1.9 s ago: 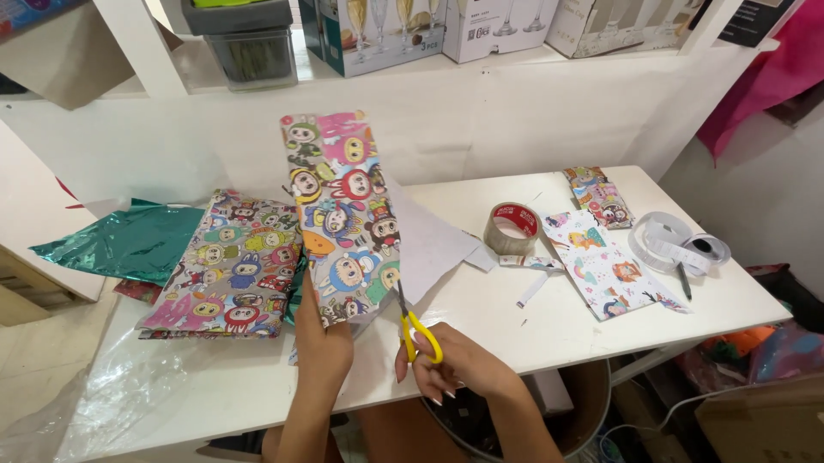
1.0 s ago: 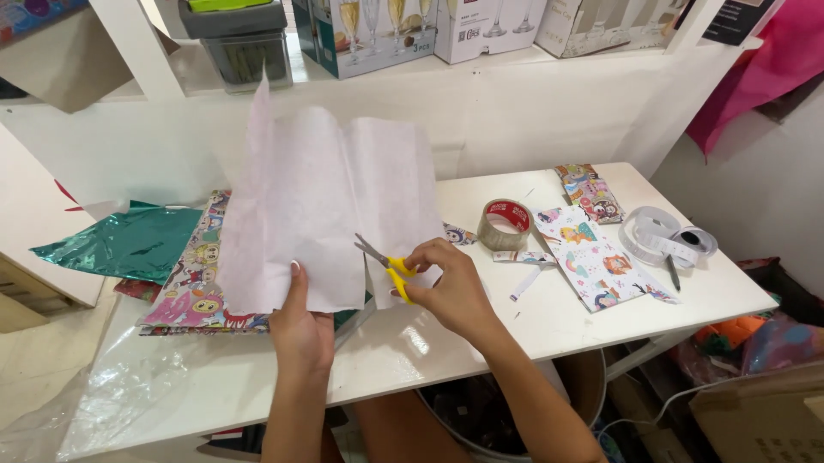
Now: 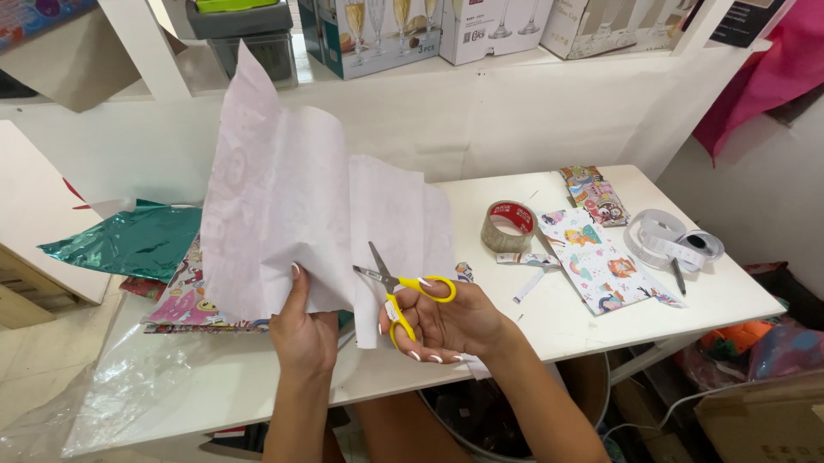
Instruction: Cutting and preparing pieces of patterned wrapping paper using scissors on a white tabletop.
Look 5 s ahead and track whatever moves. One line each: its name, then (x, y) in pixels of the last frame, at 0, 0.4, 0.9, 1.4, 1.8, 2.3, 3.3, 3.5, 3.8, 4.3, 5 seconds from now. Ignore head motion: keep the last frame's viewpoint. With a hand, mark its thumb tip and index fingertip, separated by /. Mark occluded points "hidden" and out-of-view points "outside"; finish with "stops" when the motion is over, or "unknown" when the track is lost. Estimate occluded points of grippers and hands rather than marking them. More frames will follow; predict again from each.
yellow-handled scissors: (394, 284) (396, 280) (397, 280) (389, 275) (391, 268) (398, 262) (396, 259) (399, 255) (408, 247) (413, 242) (425, 228)
cartoon wrapping paper sheet with white back: (315, 219) (330, 214) (330, 199) (346, 203) (348, 212) (353, 219) (352, 215) (356, 218) (357, 219) (350, 224) (338, 234)
left hand: (291, 273)/(296, 252) (304, 266)/(310, 246) (312, 267)/(316, 253) (317, 271)/(321, 255) (322, 279)/(316, 262) (332, 283)/(324, 271) (338, 291)/(344, 300) (340, 292)/(336, 292) (343, 296)/(341, 290) (346, 300)/(347, 293) (354, 309)/(352, 340)
right hand: (426, 277)/(383, 324) (426, 281)/(375, 313) (404, 297)/(378, 292) (391, 289)/(367, 277) (387, 285)/(384, 301) (396, 278)/(408, 298) (388, 279)/(382, 278) (392, 273)/(384, 271) (402, 264)/(399, 270) (406, 261)/(403, 263) (419, 245)/(412, 247)

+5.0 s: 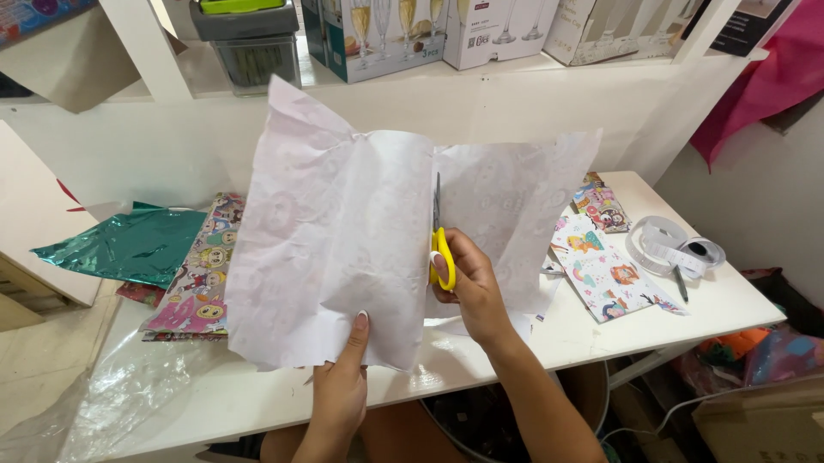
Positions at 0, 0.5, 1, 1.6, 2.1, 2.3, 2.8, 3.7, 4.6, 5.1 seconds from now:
yellow-handled scissors: (439, 237) (439, 226) (442, 220) (431, 230) (441, 258) (430, 280) (442, 271) hidden hidden hidden
cartoon wrapping paper sheet with white back: (348, 240) (337, 243) (335, 245) (332, 245) (339, 252) (349, 261) (358, 257) (399, 249) (384, 245) (388, 247)
left hand: (363, 317)/(361, 350) (363, 320)/(355, 361) (361, 325)/(341, 374) (354, 319)/(357, 316) (343, 308)/(332, 296) (347, 306)/(327, 291) (361, 299)/(345, 281) (359, 294)/(342, 279) (353, 300)/(334, 292) (365, 305)/(294, 274)
right hand: (433, 255)/(425, 255) (435, 241)/(428, 245) (443, 230)/(437, 243) (421, 239)/(419, 242) (449, 285)/(443, 263) (446, 298)/(444, 278) (464, 287)/(458, 290) (449, 303)/(430, 288) (443, 300)/(433, 284) (447, 299)/(439, 278)

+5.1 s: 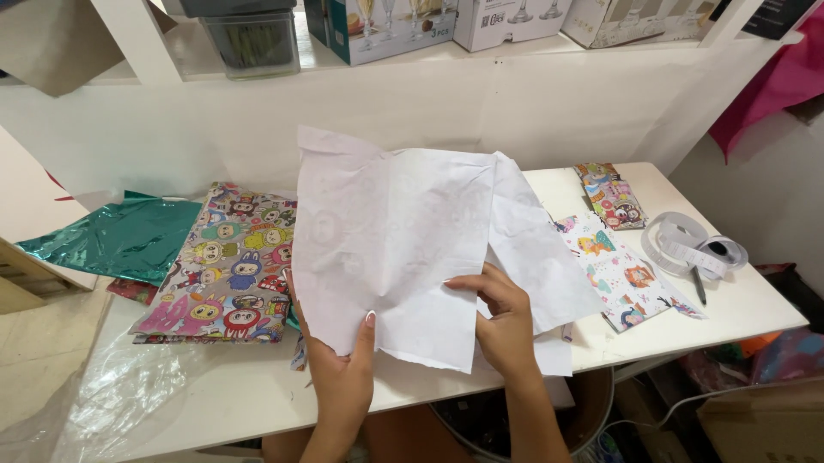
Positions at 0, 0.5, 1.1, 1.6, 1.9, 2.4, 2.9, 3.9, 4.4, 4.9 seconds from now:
yellow-handled scissors: hidden hidden hidden hidden hidden hidden hidden (444, 277) (445, 278) (438, 259)
cartoon wrapping paper sheet with white back: (393, 251) (396, 231) (346, 227) (360, 256) (336, 264) (329, 268) (314, 269) (278, 264) (295, 279) (289, 272)
left hand: (368, 314)/(292, 280) (357, 315)/(276, 276) (326, 312)/(329, 297) (391, 338)/(386, 315) (389, 326)/(393, 346) (399, 326)/(408, 386) (390, 324)/(403, 383) (381, 308)/(396, 362) (371, 306)/(388, 362) (369, 311)/(389, 361)
right hand: (455, 306)/(448, 285) (459, 295)/(465, 246) (479, 270)/(518, 229) (462, 260)/(468, 243) (432, 276)/(427, 269) (452, 251)/(448, 275) (438, 265)/(440, 277) (466, 288)/(453, 287) (472, 298)/(466, 294) (456, 288)/(434, 258)

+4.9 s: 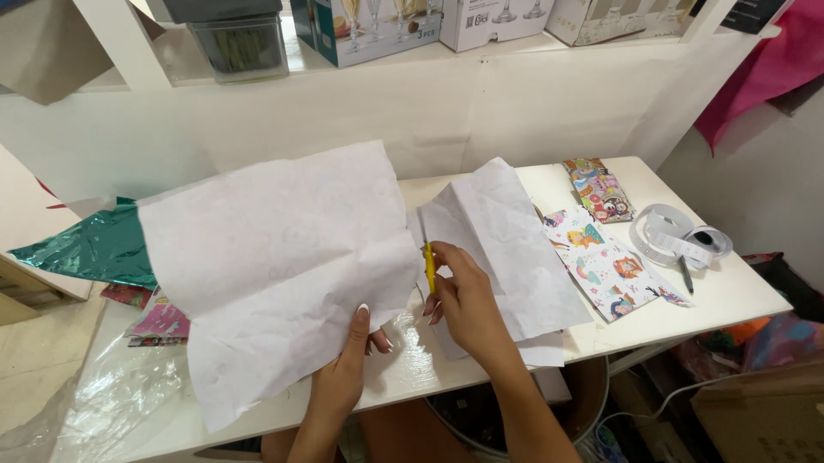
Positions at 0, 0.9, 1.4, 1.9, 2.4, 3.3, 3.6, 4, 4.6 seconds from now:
yellow-handled scissors: (427, 255) (402, 316) (400, 308) (403, 307) (403, 307) (442, 273) (450, 265) (481, 245) (491, 258)
cartoon wrapping paper sheet with white back: (281, 270) (255, 273) (249, 265) (253, 266) (233, 256) (263, 261) (280, 260) (324, 229) (398, 226)
left hand: (361, 307)/(382, 355) (339, 291)/(368, 336) (344, 290)/(370, 329) (349, 289)/(372, 331) (348, 294)/(371, 330) (362, 295)/(378, 343) (378, 307)/(361, 285) (289, 315)/(261, 299) (395, 345)/(385, 295)
right hand: (445, 282)/(423, 253) (395, 343)/(383, 312) (396, 336)/(386, 314) (400, 336)/(392, 314) (400, 337)/(391, 313) (403, 304)/(422, 266) (414, 277)/(445, 251) (447, 263)/(472, 238) (444, 262)/(480, 225)

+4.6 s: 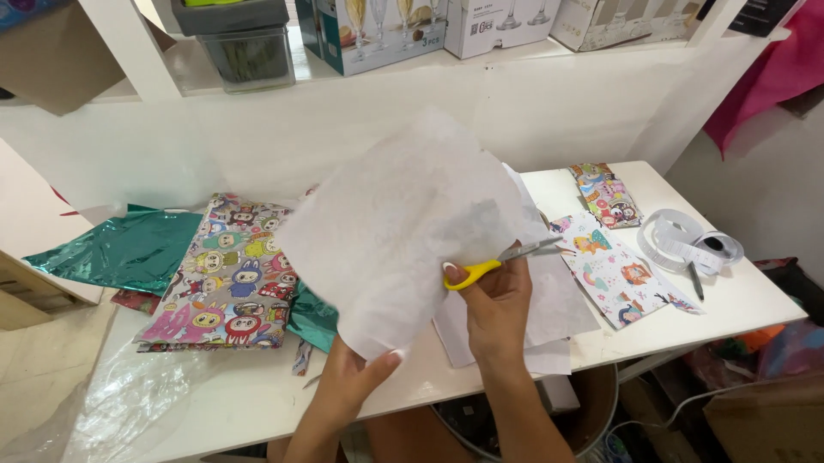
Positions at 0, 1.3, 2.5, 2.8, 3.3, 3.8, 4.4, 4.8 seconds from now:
yellow-handled scissors: (494, 264) (495, 244) (394, 326) (393, 322) (392, 320) (399, 318) (411, 314) (413, 314)
cartoon wrapping paper sheet with white back: (402, 231) (308, 237) (209, 217) (209, 215) (207, 217) (223, 219) (252, 227) (252, 235)
left hand: (399, 351)/(389, 300) (374, 310)/(383, 348) (325, 285)/(343, 319) (326, 284)/(344, 317) (324, 281)/(343, 317) (338, 286)/(353, 316) (353, 291)/(367, 321) (356, 297)/(371, 336)
right hand: (447, 267)/(483, 230) (469, 267)/(472, 231) (387, 349)/(371, 324) (386, 352)/(373, 327) (384, 352)/(382, 343) (391, 348)/(387, 336) (398, 341)/(394, 332) (404, 346)/(411, 341)

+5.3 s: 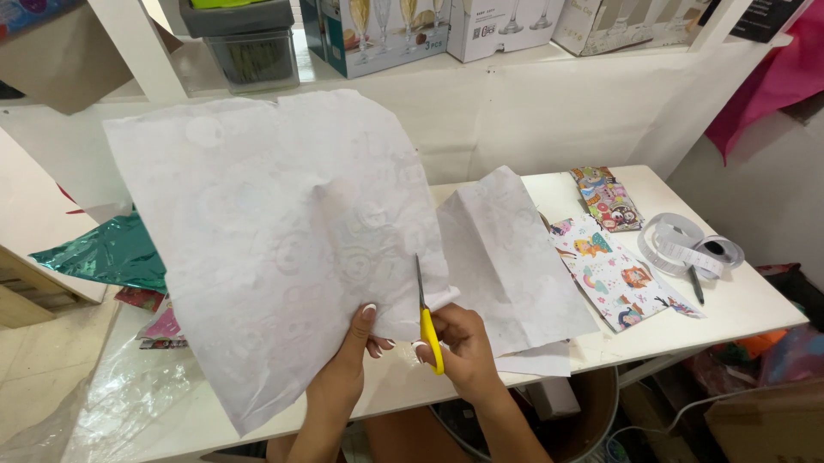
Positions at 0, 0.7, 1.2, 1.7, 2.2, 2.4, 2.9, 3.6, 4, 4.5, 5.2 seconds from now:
yellow-handled scissors: (425, 315) (436, 304) (437, 300) (443, 291) (437, 281) (440, 279) (440, 275) (445, 260) (451, 252) (461, 247) (446, 253)
cartoon wrapping paper sheet with white back: (283, 244) (308, 255) (314, 257) (325, 263) (325, 268) (338, 269) (339, 275) (342, 283) (350, 282) (362, 284) (329, 278)
left hand: (370, 305)/(379, 348) (384, 317)/(393, 358) (385, 320)/(391, 362) (394, 325)/(399, 364) (392, 323)/(399, 365) (393, 327)/(400, 371) (393, 332)/(396, 377) (394, 339)/(393, 389) (396, 339)/(395, 387) (400, 340)/(398, 388) (380, 331)/(389, 375)
right hand: (413, 345)/(432, 345) (425, 335)/(446, 349) (424, 330)/(446, 347) (427, 317)/(457, 332) (422, 305)/(452, 317) (426, 303)/(457, 317) (425, 299)/(430, 296) (429, 279)/(439, 291) (436, 269)/(440, 283) (445, 267)/(448, 278) (427, 272)/(445, 262)

